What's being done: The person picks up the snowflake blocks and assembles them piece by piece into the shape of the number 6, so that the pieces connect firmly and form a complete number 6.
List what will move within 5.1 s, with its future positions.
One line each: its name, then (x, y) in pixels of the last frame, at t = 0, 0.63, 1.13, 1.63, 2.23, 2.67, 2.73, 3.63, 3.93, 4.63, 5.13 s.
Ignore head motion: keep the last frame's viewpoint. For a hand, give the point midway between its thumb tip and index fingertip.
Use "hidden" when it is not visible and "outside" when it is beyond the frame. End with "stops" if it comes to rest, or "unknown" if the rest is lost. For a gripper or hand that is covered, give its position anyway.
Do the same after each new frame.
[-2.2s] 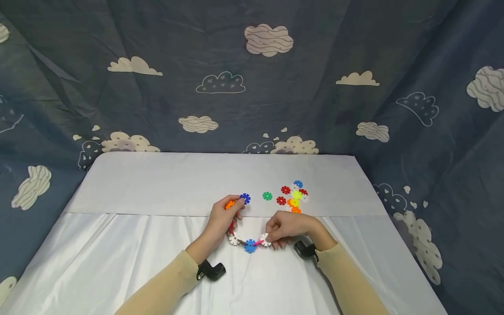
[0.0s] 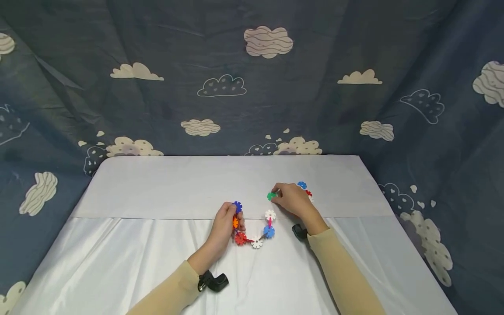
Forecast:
green snowflake block: (271, 196) (246, 203) (244, 204) (242, 203) (243, 204) (245, 205) (245, 205) (245, 204) (245, 205) (243, 206) hidden
red snowflake block: (285, 201) (285, 201) (285, 201) (273, 198) (258, 194) (250, 198) (250, 198) (249, 200) (250, 200) (248, 201) (246, 202)
left hand: (243, 207) (245, 207) (246, 206) (250, 203) (251, 204) (251, 205) (251, 205) (251, 207) (251, 207) (252, 203) (252, 201)
right hand: (278, 196) (253, 204) (252, 205) unknown

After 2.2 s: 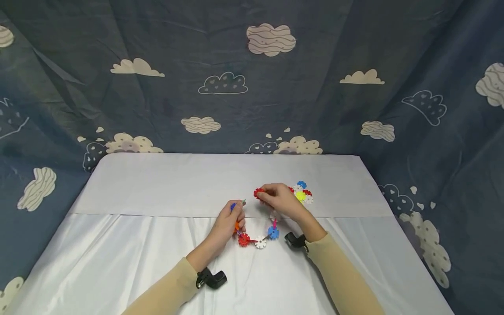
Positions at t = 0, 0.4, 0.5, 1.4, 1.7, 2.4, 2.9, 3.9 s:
red snowflake block: (258, 193) (250, 197) (250, 197) (250, 199) (250, 199) (248, 200) stops
red snowflake block: (291, 189) (291, 189) (291, 189) (291, 189) (291, 189) (291, 189) (291, 189) (255, 202)
right hand: (265, 195) (256, 194) (257, 194) (257, 194) (256, 195) (254, 196) (288, 183) (264, 204)

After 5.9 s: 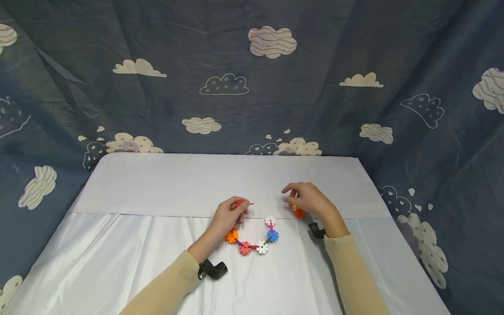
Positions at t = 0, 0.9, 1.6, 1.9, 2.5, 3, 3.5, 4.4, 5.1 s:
neon yellow snowflake block: (298, 201) (297, 197) (258, 203) (257, 203) stops
orange snowflake block: (294, 203) (294, 203) (294, 203) (294, 203) (294, 203) (293, 202) (292, 201) (262, 207) (261, 210)
right hand: (287, 198) (304, 201) (267, 206) (265, 204) (259, 202) (275, 196) (300, 202) (272, 211) (268, 214)

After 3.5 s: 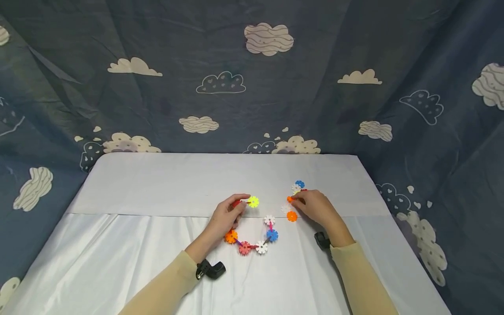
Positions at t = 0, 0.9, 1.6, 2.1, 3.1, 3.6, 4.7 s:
orange snowflake block: (291, 199) (260, 207) (259, 209) stops
left hand: (256, 199) (255, 200) (257, 202) (257, 203) (264, 211) stops
right hand: (298, 201) (270, 210) (267, 213) (269, 211) (276, 218) stops

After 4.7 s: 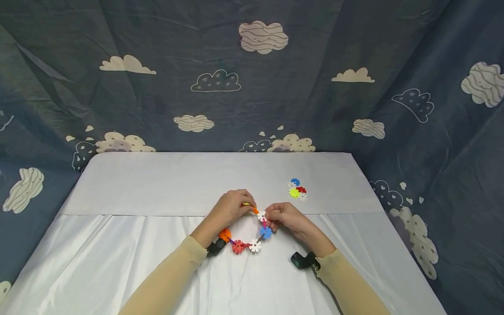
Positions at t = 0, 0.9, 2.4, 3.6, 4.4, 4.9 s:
multicolored snowflake block chain: (254, 246) (254, 246) (248, 233) (247, 222) (245, 220) (248, 226)
dark blue snowflake block: hidden hidden (225, 203) (221, 198) (223, 190) (228, 194)
green snowflake block: hidden hidden (228, 196) (226, 192) (228, 185) (231, 188)
red snowflake block: hidden hidden (233, 191) (231, 189) (234, 180) (236, 183)
neon yellow snowflake block: (246, 204) hidden (248, 192) (244, 189) (248, 182) (251, 185)
orange snowflake block: (255, 211) (257, 211) (254, 198) (250, 193) (253, 188) (255, 191)
left hand: (263, 208) (265, 209) (233, 198) (225, 197) (228, 186) (235, 188)
right hand: (272, 216) (271, 215) (268, 203) (268, 193) (265, 191) (268, 194)

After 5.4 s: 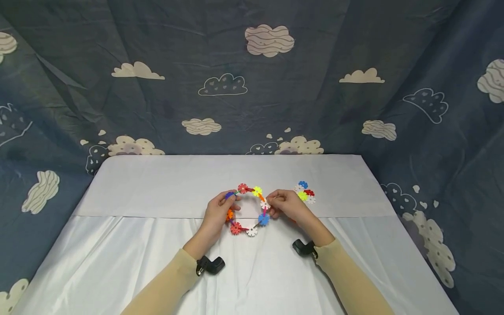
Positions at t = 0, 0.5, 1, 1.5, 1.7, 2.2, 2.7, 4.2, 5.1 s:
orange snowflake block: (294, 218) (295, 217) (273, 190) (244, 184) (241, 184) (235, 186) (238, 185) (236, 191) (235, 189)
right hand: (275, 200) (301, 214) (280, 189) (252, 180) (247, 181) (241, 184) (246, 183) (245, 188) (240, 191)

